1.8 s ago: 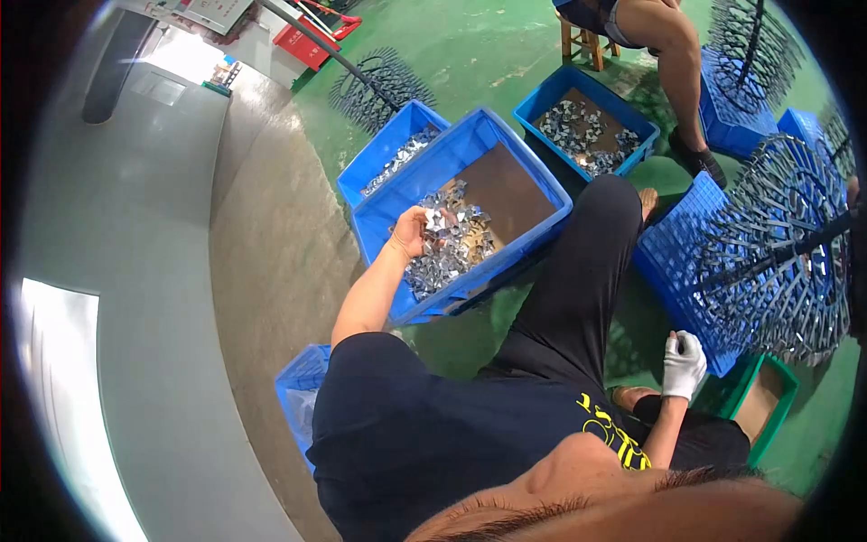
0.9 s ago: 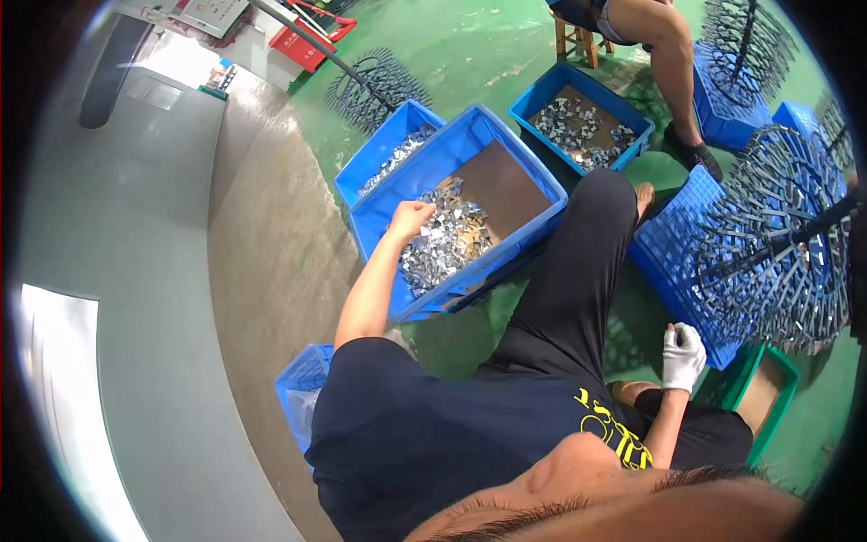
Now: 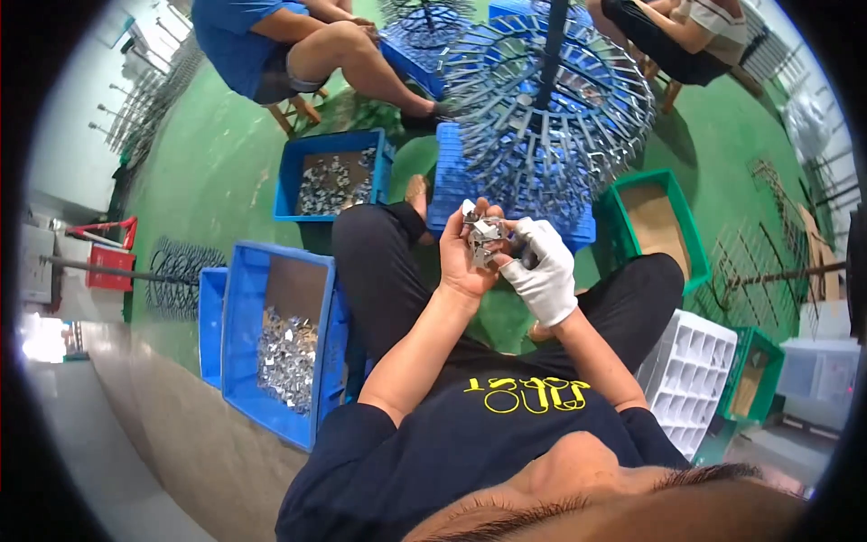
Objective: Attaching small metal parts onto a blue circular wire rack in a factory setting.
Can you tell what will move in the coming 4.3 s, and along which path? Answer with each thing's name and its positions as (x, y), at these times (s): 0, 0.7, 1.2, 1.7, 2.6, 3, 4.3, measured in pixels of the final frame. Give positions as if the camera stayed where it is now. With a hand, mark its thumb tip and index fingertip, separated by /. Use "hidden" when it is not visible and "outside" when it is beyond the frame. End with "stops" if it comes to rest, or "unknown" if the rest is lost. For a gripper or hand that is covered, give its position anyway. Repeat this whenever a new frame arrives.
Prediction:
handful of small metal parts: (484, 237) (504, 247) (514, 253) (511, 249) (520, 266) (530, 245) (545, 202)
small metal bracket: hidden hidden (535, 240) (541, 237) (542, 254) (562, 226) (573, 195)
left hand: (463, 209)/(475, 206) (496, 223)/(513, 221) (506, 226)/(525, 225) (508, 225)/(526, 226) (532, 245)/(536, 246) (544, 218)/(547, 221) (556, 177)/(554, 177)
right hand: (503, 261)/(508, 228) (525, 255)/(532, 230) (539, 251)/(541, 238) (547, 248)/(550, 241) (550, 263)/(550, 255) (574, 236)/(574, 224) (582, 201)/(583, 203)

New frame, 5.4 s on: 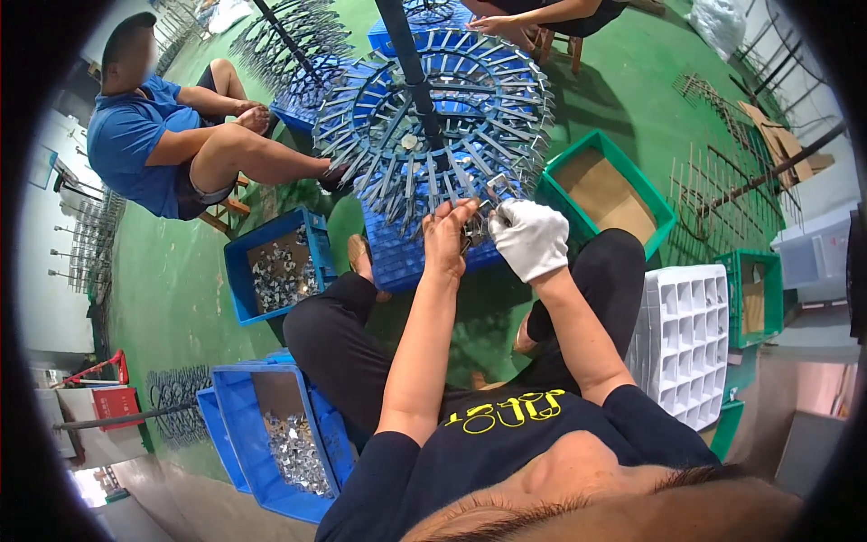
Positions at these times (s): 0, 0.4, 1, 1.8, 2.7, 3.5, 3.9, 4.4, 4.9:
handful of small metal parts: (471, 230) (465, 248) (454, 276) (445, 270) (446, 239) (440, 247) (442, 283) (442, 290) (448, 260)
small metal bracket: hidden hidden (467, 265) (470, 244) (465, 222) (461, 217) hidden hidden hidden
small metal bracket: hidden hidden hidden hidden hidden hidden (449, 278) (466, 263) (475, 237)
left hand: (469, 204)/(469, 202) (458, 212)/(467, 216) (442, 237)/(457, 236) (456, 238)/(457, 242) (452, 213)/(452, 210) (443, 212)/(451, 217) (436, 240)/(453, 245) (440, 252)/(454, 258) (461, 231)/(463, 233)
right hand: (501, 214)/(510, 223) (501, 212)/(508, 218) (480, 274)/(479, 270) (479, 252)/(487, 254) (480, 227)/(490, 237) (476, 227)/(489, 235) (462, 277)/(466, 277) (477, 260)/(479, 266) (493, 241)/(495, 243)

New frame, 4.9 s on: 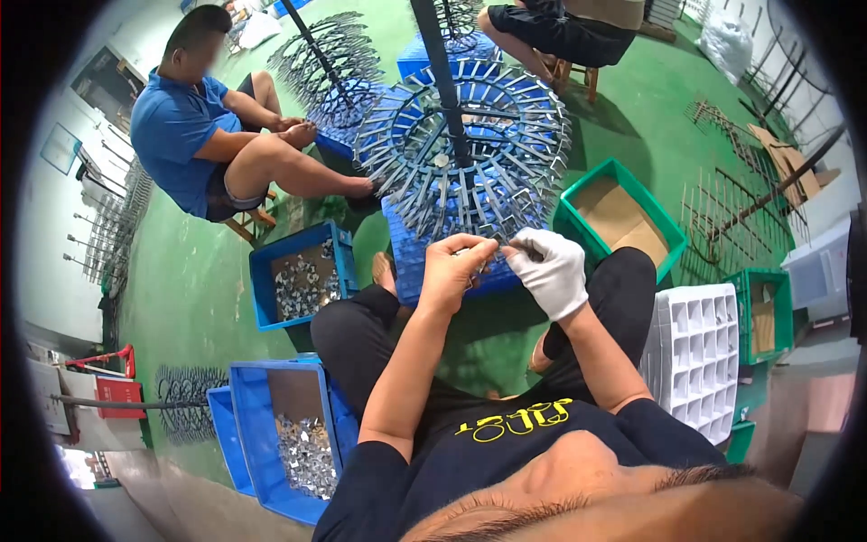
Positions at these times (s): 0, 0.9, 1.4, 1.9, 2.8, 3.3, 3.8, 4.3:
handful of small metal parts: (474, 271) (472, 235) (473, 233) (475, 234) (476, 231) stops
small metal bracket: (500, 248) (494, 220) (494, 219) (493, 218) (494, 216) stops
left hand: (487, 243)/(488, 247) (479, 198)/(478, 203) (478, 198)/(476, 202) (480, 198)/(479, 201) (481, 197)/(478, 201) (483, 196)/(481, 200) stops
right hand: (516, 252)/(519, 254) (513, 228)/(520, 238) (511, 223)/(519, 235) (511, 223)/(519, 234) (509, 222)/(519, 234) (511, 222)/(520, 233) stops

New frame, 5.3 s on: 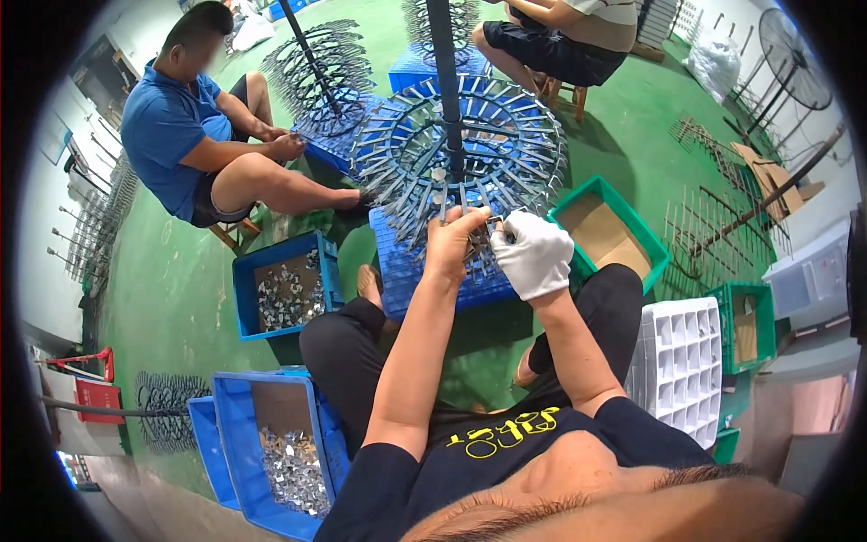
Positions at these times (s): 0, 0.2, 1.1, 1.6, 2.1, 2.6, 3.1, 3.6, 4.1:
handful of small metal parts: (477, 243) (476, 241) (470, 250) (453, 288) (457, 291) (438, 295) (447, 296) (445, 262) (449, 249)
small metal bracket: hidden hidden hidden (464, 276) (466, 276) (465, 276) (461, 279) (473, 244) (473, 235)
left hand: (482, 210)/(480, 214) (483, 210)/(480, 214) (465, 210)/(474, 224) (428, 237)/(474, 247) (437, 244)/(478, 254) (446, 257)/(457, 265) (457, 263)/(457, 259) (455, 223)/(460, 230) (463, 213)/(466, 219)
right hand: (507, 226)/(516, 234) (507, 227)/(515, 234) (506, 233)/(516, 240) (481, 274)/(481, 269) (482, 274)/(483, 269) (480, 266)/(485, 266) (474, 285)/(480, 288) (490, 252)/(497, 258) (487, 246)/(495, 252)

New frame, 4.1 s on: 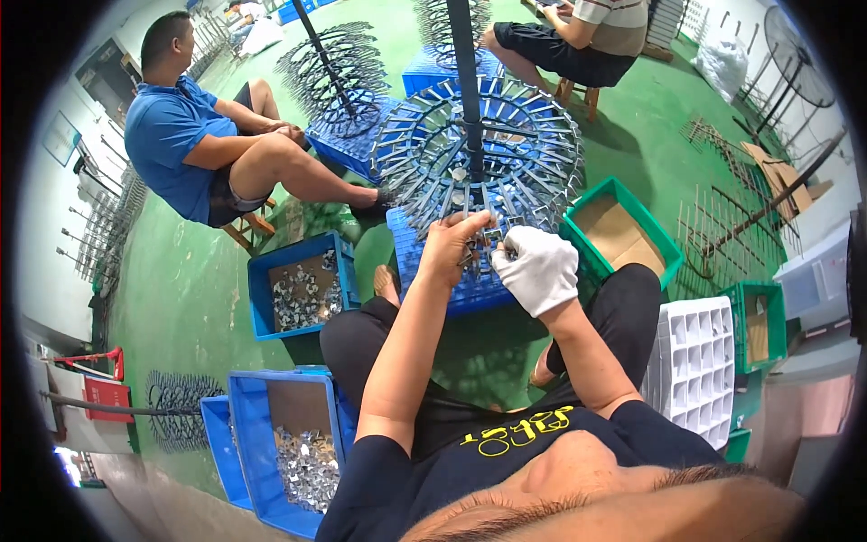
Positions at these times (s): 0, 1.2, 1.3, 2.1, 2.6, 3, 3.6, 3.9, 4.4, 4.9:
handful of small metal parts: (470, 251) (466, 253) (460, 254) (496, 242) (502, 317) (504, 324) (510, 319) (504, 311) (509, 319) (503, 304)
small metal bracket: hidden hidden hidden hidden hidden (513, 309) (527, 302) (533, 293) (534, 297) (523, 286)
left hand: (484, 215)/(486, 221) (476, 216)/(479, 221) (466, 218)/(470, 224) (493, 211)/(498, 220) (490, 279)/(513, 287) (504, 291)/(518, 296) (518, 298)/(528, 290) (523, 291)/(530, 291) (527, 298)/(525, 302) (504, 277)/(507, 283)
right hand: (508, 247)/(517, 253) (510, 239)/(521, 250) (515, 232)/(525, 243) (440, 70)/(438, 60) (553, 207)/(546, 199) (528, 309)/(527, 301) (530, 305)/(531, 310) (535, 300)/(536, 304) (540, 295)/(541, 296) (530, 289)/(532, 293)

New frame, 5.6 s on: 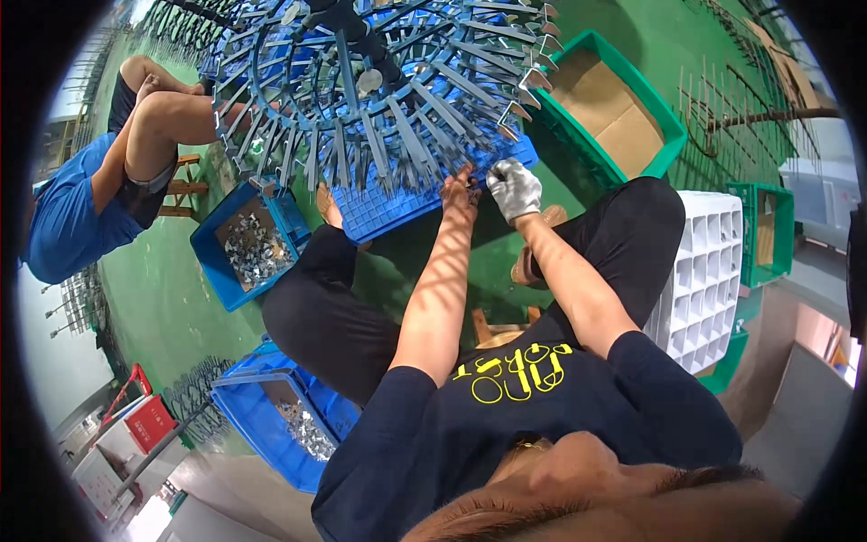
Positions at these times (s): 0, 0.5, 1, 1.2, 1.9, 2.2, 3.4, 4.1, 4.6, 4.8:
handful of small metal parts: (473, 195) (474, 194) (476, 194) (476, 195) (475, 189) (473, 208) (458, 221) (461, 208) (440, 210) (439, 210)
small metal bracket: hidden hidden hidden hidden hidden hidden (470, 201) (475, 188) (456, 192) (452, 191)
left hand: (466, 165)/(464, 168) (466, 165)/(464, 169) (467, 164)/(467, 168) (468, 163)/(467, 167) (467, 161)/(467, 161) (454, 175)/(475, 180) (459, 196)/(462, 196) (457, 177)/(460, 179) (441, 179)/(442, 180) (439, 180)/(440, 181)
right hand: (493, 175)/(496, 175) (493, 176)/(498, 177) (491, 175)/(497, 174) (490, 173)/(497, 173) (486, 171)/(495, 173) (491, 173)/(495, 173) (474, 198)/(480, 197) (482, 194)/(488, 195) (465, 197)/(472, 200) (460, 200)/(467, 201)

